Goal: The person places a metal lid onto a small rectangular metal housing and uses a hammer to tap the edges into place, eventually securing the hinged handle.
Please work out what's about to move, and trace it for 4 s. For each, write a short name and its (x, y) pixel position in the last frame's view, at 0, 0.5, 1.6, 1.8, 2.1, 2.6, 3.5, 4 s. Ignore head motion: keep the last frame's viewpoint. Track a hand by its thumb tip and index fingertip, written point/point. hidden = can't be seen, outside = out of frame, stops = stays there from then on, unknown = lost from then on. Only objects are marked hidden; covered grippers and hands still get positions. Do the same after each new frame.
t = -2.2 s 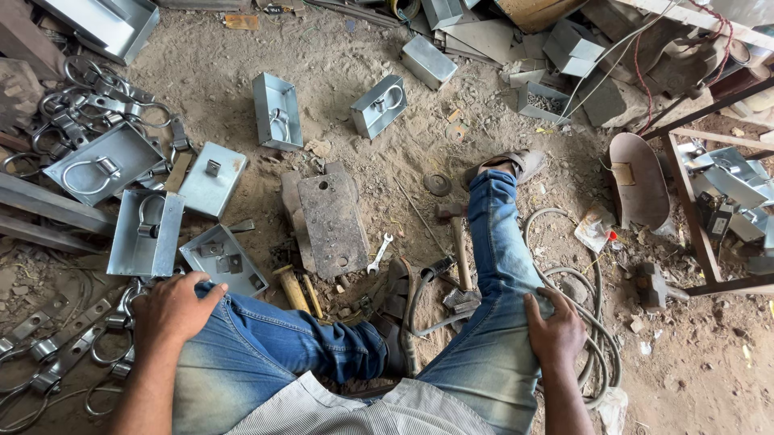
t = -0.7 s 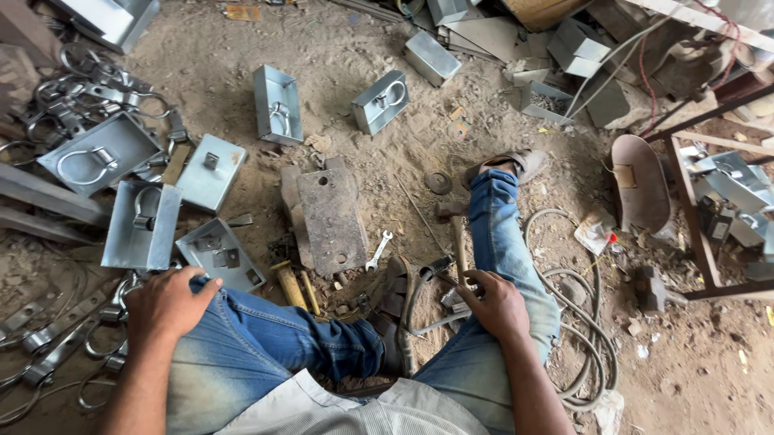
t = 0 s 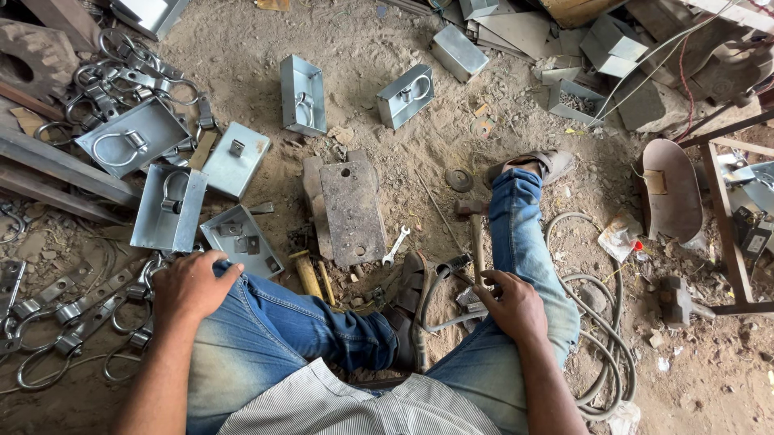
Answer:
right hand: (473, 287)/(483, 274) (474, 287)/(483, 275) (472, 287)/(482, 276) (474, 287)/(482, 276) (474, 286)/(482, 276) (473, 287)/(481, 275) (474, 289)/(483, 277) (443, 200)/(439, 192)

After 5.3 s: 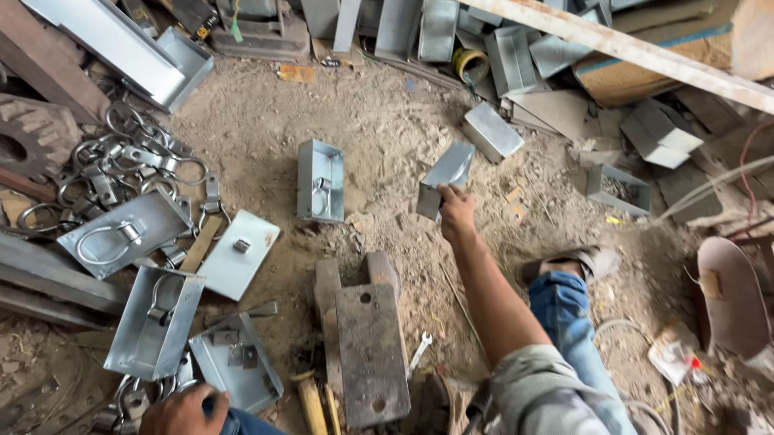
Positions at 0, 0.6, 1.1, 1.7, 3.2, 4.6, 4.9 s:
galvanized metal box with hinged ring handle: (445, 179) (385, 310) (339, 354) (332, 369) outside outside (456, 411)
left hand: (223, 400)/(214, 400) (222, 395)/(211, 387) (221, 396)/(213, 386) (309, 316)/(290, 284) (360, 320)/(365, 320) outside outside
right hand: (440, 181)/(441, 177) (433, 329)/(422, 342) (358, 390)/(357, 374) (336, 410)/(333, 402) outside/(352, 433) outside/(418, 430) outside/(438, 411)

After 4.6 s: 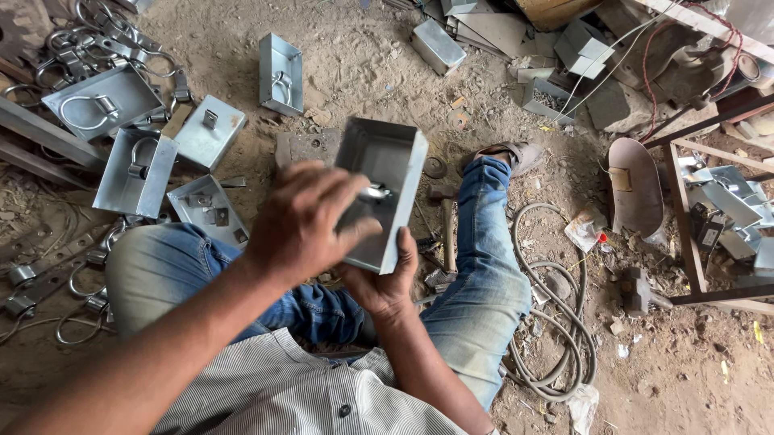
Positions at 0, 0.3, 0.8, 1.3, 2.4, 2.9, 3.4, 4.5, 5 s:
galvanized metal box with hinged ring handle: (377, 193) (391, 191) (320, 169) (314, 192) (317, 211) (324, 205) (323, 199) (320, 202) (317, 204)
wooden-handled hammer: (449, 225) (449, 225) (449, 225) (449, 225) (461, 216) (429, 184) (368, 186) (357, 203) (352, 183)
left hand: (373, 227)/(360, 187) (392, 289)/(378, 239) (279, 166)/(288, 194) (253, 183)/(286, 176) (253, 200)/(287, 199) (255, 195)/(285, 195) (257, 192)/(286, 192) (261, 197)/(288, 198) (255, 198)/(284, 194)
right hand: (408, 233)/(364, 210) (425, 231)/(383, 216) (400, 238)/(324, 212) (460, 224)/(453, 219) (456, 218)/(462, 225) (427, 187)/(419, 201) (361, 195)/(362, 216) (347, 214)/(362, 235) (350, 190)/(355, 214)

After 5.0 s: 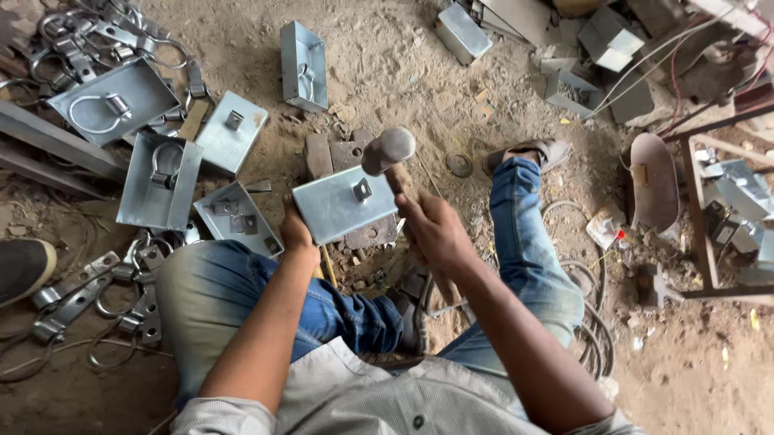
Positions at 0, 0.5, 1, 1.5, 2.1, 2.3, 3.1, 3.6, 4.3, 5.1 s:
galvanized metal box with hinged ring handle: (346, 203) (332, 203) (337, 198) (339, 204) (341, 202) (348, 197) (344, 195) (341, 188) (367, 173) (375, 159)
wooden-handled hammer: (403, 191) (414, 206) (426, 202) (403, 205) (408, 191) (401, 209) (542, 217) (627, 352) (562, 402) (552, 414)
left hand: (283, 197)/(310, 192) (284, 197)/(302, 189) (287, 193)/(306, 182) (283, 200)/(305, 191) (280, 198)/(309, 187) (283, 196)/(309, 189) (282, 196)/(306, 186) (294, 185)/(316, 177) (328, 137)/(336, 148) (398, 116)/(353, 143)
right hand: (404, 201)/(407, 225) (397, 220)/(409, 238) (396, 217)/(401, 243) (385, 221)/(399, 234) (402, 197)/(404, 222) (390, 213)/(397, 236) (517, 233)/(509, 250) (599, 365)/(601, 377) (530, 404)/(536, 417) (514, 406)/(533, 408)

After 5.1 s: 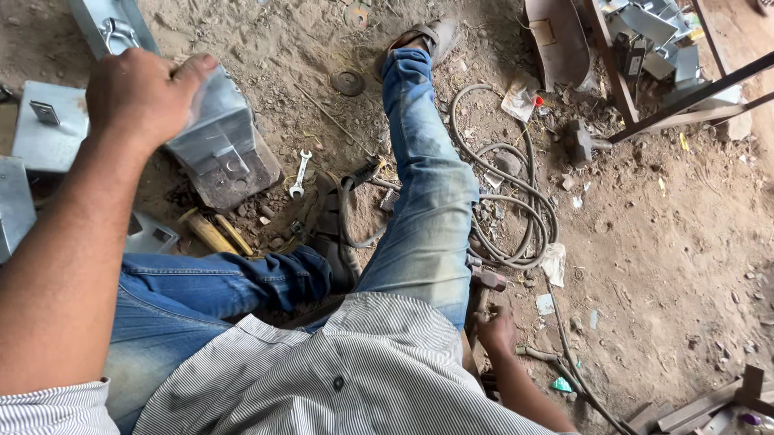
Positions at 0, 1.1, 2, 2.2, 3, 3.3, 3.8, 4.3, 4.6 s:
galvanized metal box with hinged ring handle: (208, 121) (212, 131) (222, 127) (221, 126) (214, 127) (207, 125) (198, 127) (209, 141) (203, 133)
wooden-handled hammer: (483, 307) (462, 343) (462, 343) (462, 343) hidden hidden hidden hidden hidden
ball-peen hammer with dark metal handle: hidden (500, 279) (511, 117) (480, 131) (521, 149) (442, 88) outside (306, 57) (300, 118)
left hand: (209, 65)/(174, 111) (203, 52)/(183, 103) (215, 57)/(194, 99) (212, 54)/(194, 100) (205, 61)/(190, 104) (216, 71)/(183, 106) (195, 79)/(164, 111) (192, 87)/(182, 130) (187, 78)/(177, 129)
right hand: (474, 313)/(492, 308) (499, 298)/(489, 299) (505, 151)/(501, 163) (481, 168)/(474, 176) (528, 216)/(495, 215) (448, 159)/(426, 155) outside/(286, 30) (306, 59)/(314, 98) (300, 115)/(311, 145)

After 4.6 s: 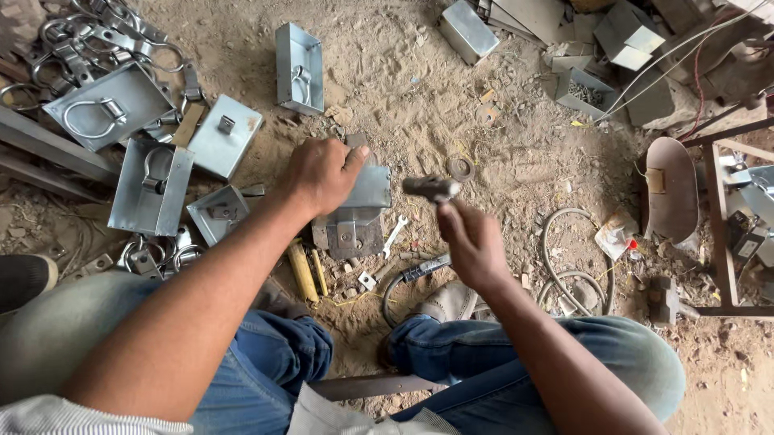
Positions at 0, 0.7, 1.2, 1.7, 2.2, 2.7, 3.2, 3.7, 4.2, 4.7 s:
galvanized metal box with hinged ring handle: (359, 193) (360, 194) (359, 196) (360, 196) (360, 197) (360, 197) (359, 196) (350, 196) (333, 179) (337, 180)
ball-peen hammer with dark metal handle: (445, 208) (426, 214) (451, 189) (440, 189) (430, 191) (440, 181) (440, 189) (468, 184) (432, 205) (409, 202)
left hand: (367, 149)/(340, 184) (366, 149)/(340, 184) (365, 152)/(340, 183) (364, 156)/(338, 187) (366, 154)/(342, 185) (367, 153)/(343, 186) (368, 155)/(344, 183) (356, 171)/(349, 197) (336, 181)/(340, 181) (345, 183)/(343, 184)
right hand: (448, 207)/(444, 233) (439, 207)/(431, 232) (451, 193)/(447, 230) (430, 187)/(432, 218) (432, 196)/(429, 227) (448, 184)/(442, 218) (443, 190)/(441, 225) (470, 181)/(461, 215) (434, 205)/(433, 238) (411, 204)/(418, 233)

